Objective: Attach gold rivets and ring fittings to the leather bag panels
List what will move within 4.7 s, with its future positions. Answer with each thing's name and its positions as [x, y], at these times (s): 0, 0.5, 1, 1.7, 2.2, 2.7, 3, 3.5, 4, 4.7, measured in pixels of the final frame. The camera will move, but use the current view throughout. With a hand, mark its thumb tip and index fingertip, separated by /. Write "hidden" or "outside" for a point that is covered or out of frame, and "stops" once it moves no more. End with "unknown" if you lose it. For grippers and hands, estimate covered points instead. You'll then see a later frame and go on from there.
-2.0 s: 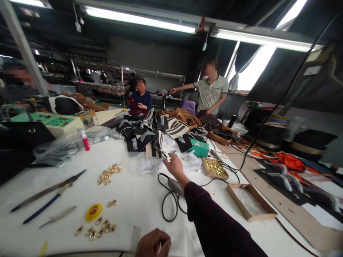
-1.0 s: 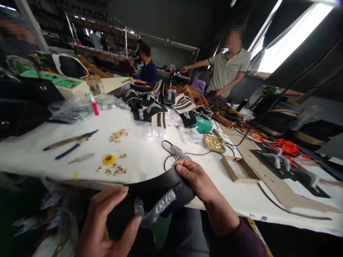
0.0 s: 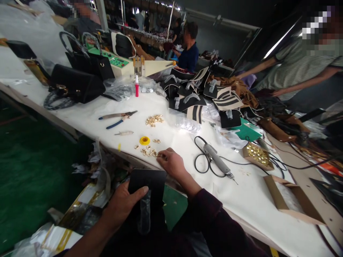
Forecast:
black and beige striped leather bag panel with wrapped handle: [147, 196] [147, 196] [145, 193] [162, 188] [171, 191] [174, 194] [175, 194] [176, 194] [177, 195] [181, 192]
gold ring fitting: hidden [158, 156] [165, 158] [175, 185] [177, 191] [180, 194] [180, 194] [185, 193] [187, 191] [184, 186]
left hand: [151, 186]/[151, 182] [150, 184]/[150, 178] [149, 183]/[148, 178] [167, 186]/[161, 180] [169, 194]/[169, 187] [171, 197]/[172, 195] [173, 199]/[179, 192] [176, 203]/[183, 192] [176, 208]/[184, 193] [173, 216]/[184, 188]
right hand: [159, 159]/[158, 155] [159, 158]/[157, 157] [165, 159]/[166, 158] [177, 186]/[175, 179] [180, 194]/[179, 196] [183, 198]/[182, 200] [183, 197]/[183, 198] [188, 195]/[194, 196] [188, 196]/[187, 198] [185, 211]/[186, 192]

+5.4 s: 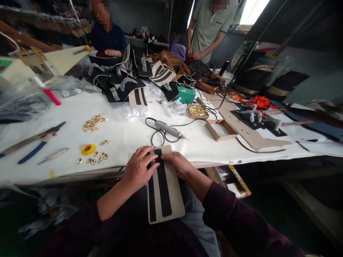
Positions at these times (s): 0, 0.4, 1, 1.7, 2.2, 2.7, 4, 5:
right hand: [161, 157]/[159, 156] [162, 157]/[163, 160] [164, 157]/[166, 154] [190, 137]/[190, 137] [196, 130]/[195, 130] [196, 128]/[196, 130] [163, 156]/[162, 158] [162, 155]/[162, 158]

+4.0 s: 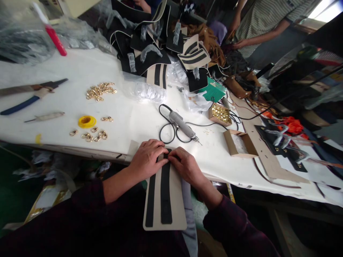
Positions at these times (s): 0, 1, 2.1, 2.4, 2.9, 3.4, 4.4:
gray corded electric screwdriver: [182, 125] [182, 125] [182, 125] [182, 125] [184, 124] [205, 119] [201, 137]
right hand: [170, 157]/[169, 159] [169, 155]/[168, 159] [168, 155]/[169, 156] [179, 140]/[181, 141] [182, 129]/[185, 126] [198, 121]/[198, 122] [179, 138]/[180, 144]

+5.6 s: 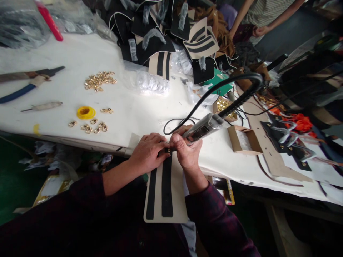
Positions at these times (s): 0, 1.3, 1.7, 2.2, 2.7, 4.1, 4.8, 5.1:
black and beige striped leather bag panel with wrapped handle: [167, 185] [176, 180] [183, 181] [173, 208] [122, 179] [116, 182] [160, 222] [166, 227]
gray corded electric screwdriver: [199, 131] [192, 126] stops
gold ring fitting: hidden hidden hidden hidden hidden [121, 158] [174, 213] [179, 218]
left hand: [168, 153]/[171, 146] [169, 153]/[168, 147] [170, 154]/[165, 149] [160, 194]/[172, 174] [115, 182]/[122, 179] [95, 187]/[114, 176] [145, 209]/[163, 208] [153, 212]/[170, 212]
right hand: [172, 136]/[177, 140] [197, 138]/[202, 130] [208, 216]/[198, 194] [190, 215]/[175, 208] [118, 156]/[118, 150] [121, 155]/[126, 156] [177, 217]/[170, 209] [182, 220]/[174, 214]

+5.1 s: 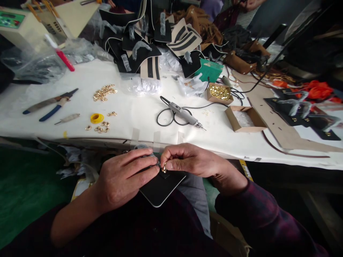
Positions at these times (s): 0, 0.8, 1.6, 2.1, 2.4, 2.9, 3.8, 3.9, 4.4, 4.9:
black and beige striped leather bag panel with wrapped handle: [158, 181] [154, 173] [156, 165] [151, 161] [147, 163] [153, 165] [157, 163] [156, 164] [155, 164] [158, 163]
gold ring fitting: [164, 168] [158, 163] [157, 158] hidden hidden hidden hidden hidden hidden hidden
small gold rivet: hidden hidden hidden [144, 179] [139, 183] [150, 181] [156, 178] stops
left hand: [148, 172]/[160, 170] [141, 166]/[156, 162] [148, 162]/[157, 160] [160, 142]/[161, 134] [158, 143]/[158, 141] [155, 144]/[148, 126] [161, 141]/[161, 137] stops
right hand: [163, 166]/[162, 169] [160, 160]/[161, 164] [163, 164]/[159, 160] [164, 140]/[165, 142] [161, 141]/[161, 143] [159, 140]/[163, 140] [164, 135]/[164, 133] [163, 135]/[164, 133] [163, 135]/[164, 132] [208, 117]/[207, 115]

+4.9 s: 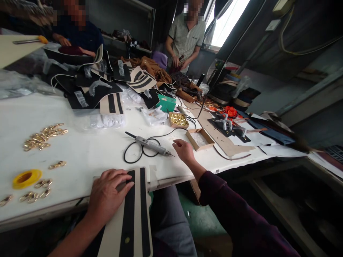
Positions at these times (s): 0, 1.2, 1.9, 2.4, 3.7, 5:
right hand: [173, 145]/[172, 142] [174, 145]/[175, 147] [159, 155]/[161, 156] [131, 178]/[128, 181] [128, 180]/[133, 177] [131, 151]/[140, 147]

